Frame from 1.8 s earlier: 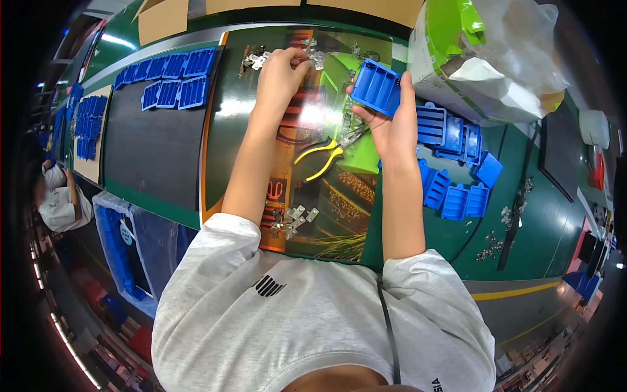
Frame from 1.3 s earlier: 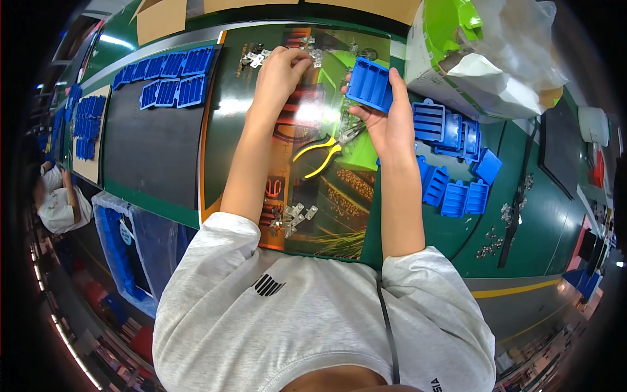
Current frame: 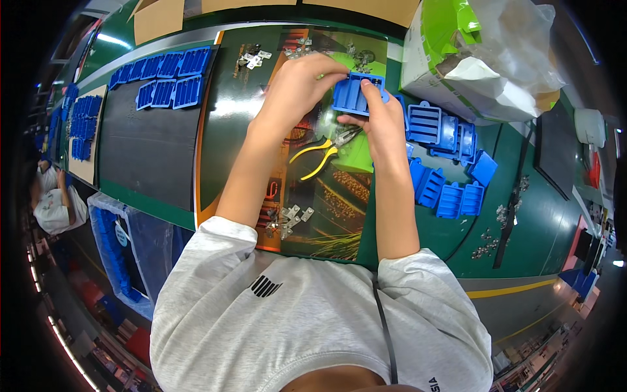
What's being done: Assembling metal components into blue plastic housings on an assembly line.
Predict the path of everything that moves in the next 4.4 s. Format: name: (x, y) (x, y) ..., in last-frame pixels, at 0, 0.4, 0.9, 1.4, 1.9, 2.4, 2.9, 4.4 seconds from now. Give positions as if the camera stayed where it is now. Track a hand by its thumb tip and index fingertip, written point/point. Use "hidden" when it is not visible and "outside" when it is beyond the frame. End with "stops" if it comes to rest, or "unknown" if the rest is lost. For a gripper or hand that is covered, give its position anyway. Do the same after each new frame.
blue plastic battery housing: (359, 95) (363, 84) (366, 78) (363, 77) (364, 76) (359, 75) (361, 77) (353, 92)
left hand: (342, 75)/(344, 66) (349, 59)/(355, 61) (344, 61)/(349, 61) (341, 53)/(357, 61) (338, 57)/(344, 62) (337, 55)/(343, 64) (338, 55)/(347, 63) (275, 44)/(273, 41)
right hand: (368, 80)/(354, 81) (369, 73)/(361, 67) (355, 79)/(370, 60) (354, 85)/(368, 60) (356, 85)/(369, 61) (352, 82)/(365, 60) (351, 80)/(363, 66) (381, 76)/(340, 76)

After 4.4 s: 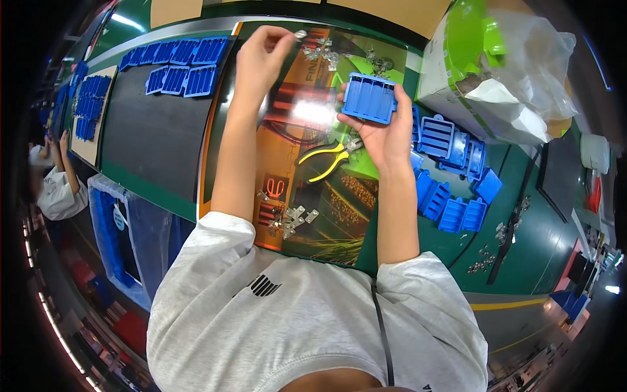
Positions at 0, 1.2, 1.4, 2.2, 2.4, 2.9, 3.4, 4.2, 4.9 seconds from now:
blue plastic battery housing: (369, 98) (366, 100) (368, 99) (373, 104) (376, 103) (381, 105) (375, 103) (374, 103) (380, 105)
small metal spring contact: (300, 35) (360, 78) (361, 76) (380, 82) (381, 83) (384, 84) (386, 85) (387, 83) hidden
left hand: (294, 40)/(292, 37) (351, 74)/(354, 68) (353, 73)/(356, 68) (370, 84)/(372, 79) (373, 83)/(375, 75) (382, 88)/(386, 77) (374, 82)/(379, 74) (372, 83)/(380, 76) (385, 85)/(381, 79)
right hand: (399, 84)/(358, 80) (394, 83)/(360, 83) (399, 83)/(362, 81) (395, 83)/(369, 85) (390, 84)/(371, 86) (407, 87)/(380, 91) (403, 83)/(369, 90) (400, 82)/(378, 99) (400, 85)/(390, 90)

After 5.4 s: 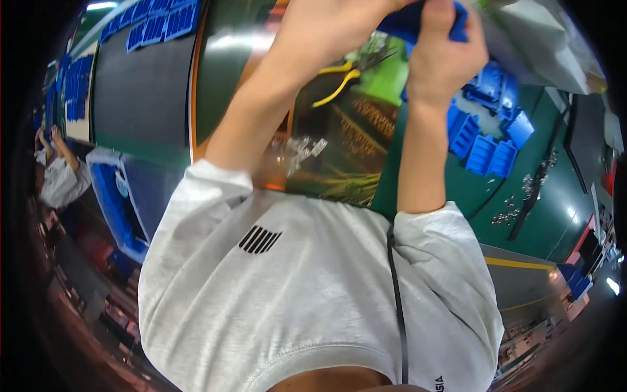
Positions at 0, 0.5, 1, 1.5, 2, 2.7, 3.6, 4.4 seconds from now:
blue plastic battery housing: (418, 22) (369, 30) (294, 41) (343, 6) (368, 1) (441, 10) (471, 51) (471, 48)
metal contact plate with spring: hidden hidden (266, 127) (261, 44) (296, 16) outside (414, 19) (416, 16)
left hand: outside (251, 130)/(255, 119) (263, 139)/(267, 131) (264, 51)/(269, 48) (287, 25)/(282, 16) outside (386, 31)/(382, 23) (379, 12)/(382, 5)
right hand: outside outside (303, 17)/(303, 7) outside outside (459, 13)/outside (479, 62)/(475, 16) (487, 57)/(476, 8)

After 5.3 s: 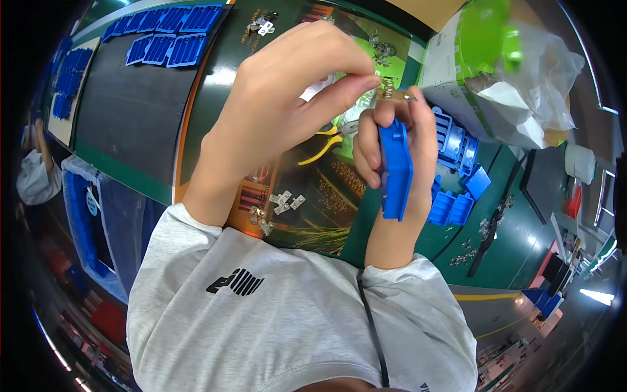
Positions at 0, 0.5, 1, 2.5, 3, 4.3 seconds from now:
blue plastic battery housing: (396, 169) (408, 174) (428, 186) (379, 190) (343, 187) (367, 196)
metal contact plate with spring: (385, 84) (391, 95) (397, 102) (374, 84) (370, 94) (384, 108)
metal contact plate with spring: (397, 96) (395, 102) (400, 110) (378, 106) (362, 108) (394, 123)
left hand: (356, 77)/(366, 67) (365, 92)/(374, 83) (381, 94)/(392, 86) (366, 69)/(387, 83) (378, 84)/(378, 99) (378, 106)/(377, 90)
right hand: (415, 91)/(383, 121) (410, 99)/(386, 128) (422, 111)/(396, 143) (388, 113)/(364, 142) (352, 121)/(352, 138) (385, 128)/(367, 152)

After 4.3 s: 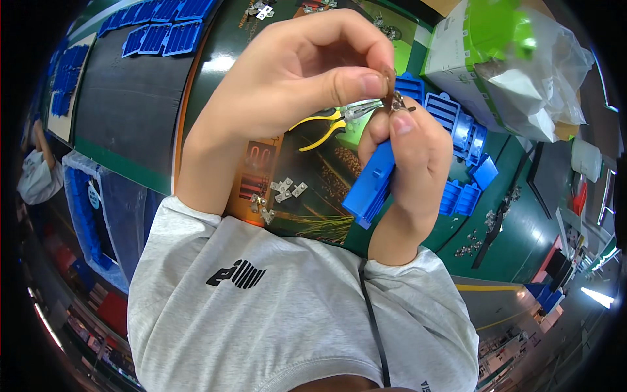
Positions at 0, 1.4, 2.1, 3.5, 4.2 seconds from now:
blue plastic battery housing: (371, 183) (464, 188) (442, 197) (376, 168) (422, 166)
metal contact plate with spring: (390, 88) (414, 99) (434, 95) (418, 79) (355, 101)
metal contact plate with spring: (401, 106) (438, 114) (440, 116) (417, 93) (376, 99)
left hand: (384, 86)/(382, 69) (386, 96)/(404, 76) (399, 92)/(413, 79) (392, 77)/(400, 63) (382, 77)/(386, 72)
right hand: (391, 110)/(372, 136) (446, 101)/(438, 132) (453, 105)/(430, 131) (421, 97)/(394, 110) (375, 95)/(389, 135)

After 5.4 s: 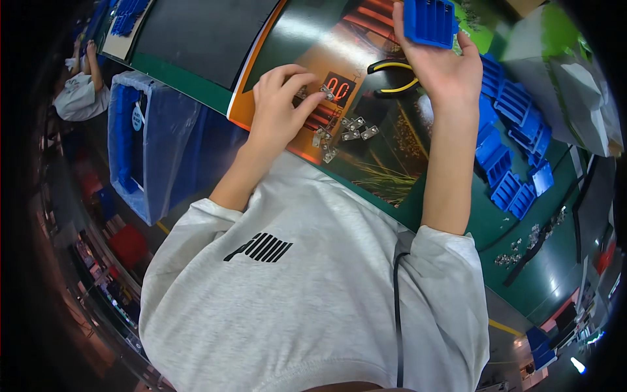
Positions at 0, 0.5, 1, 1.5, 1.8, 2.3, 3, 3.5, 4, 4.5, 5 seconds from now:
blue plastic battery housing: (429, 22) (431, 72) (438, 96) (410, 111) (419, 102) (423, 104) (407, 112) (410, 112) (420, 121) (427, 127) (424, 126)
metal contact plate with spring: (326, 92) (338, 57) (402, 44) (424, 96) (425, 79) (420, 73) (425, 98) hidden hidden hidden hidden
left hand: (318, 94)/(314, 82) (333, 53)/(343, 44) (404, 41)/(410, 35) (414, 93)/(420, 88) (418, 86)/(420, 78) (412, 71)/(418, 67) (413, 91)/(421, 86) (418, 97)/(427, 89) (419, 113)/(424, 99) (418, 123)/(426, 105) (414, 123)/(426, 105)
right hand: (451, 21)/outside (473, 78)/(430, 46) (459, 93)/(443, 75) (408, 106)/(414, 95) (427, 104)/(440, 85) (429, 101)/(415, 90) (412, 106)/(402, 96) (413, 105)/(403, 95) (434, 110)/(421, 104) (441, 138)/(430, 110) (433, 134)/(433, 114)

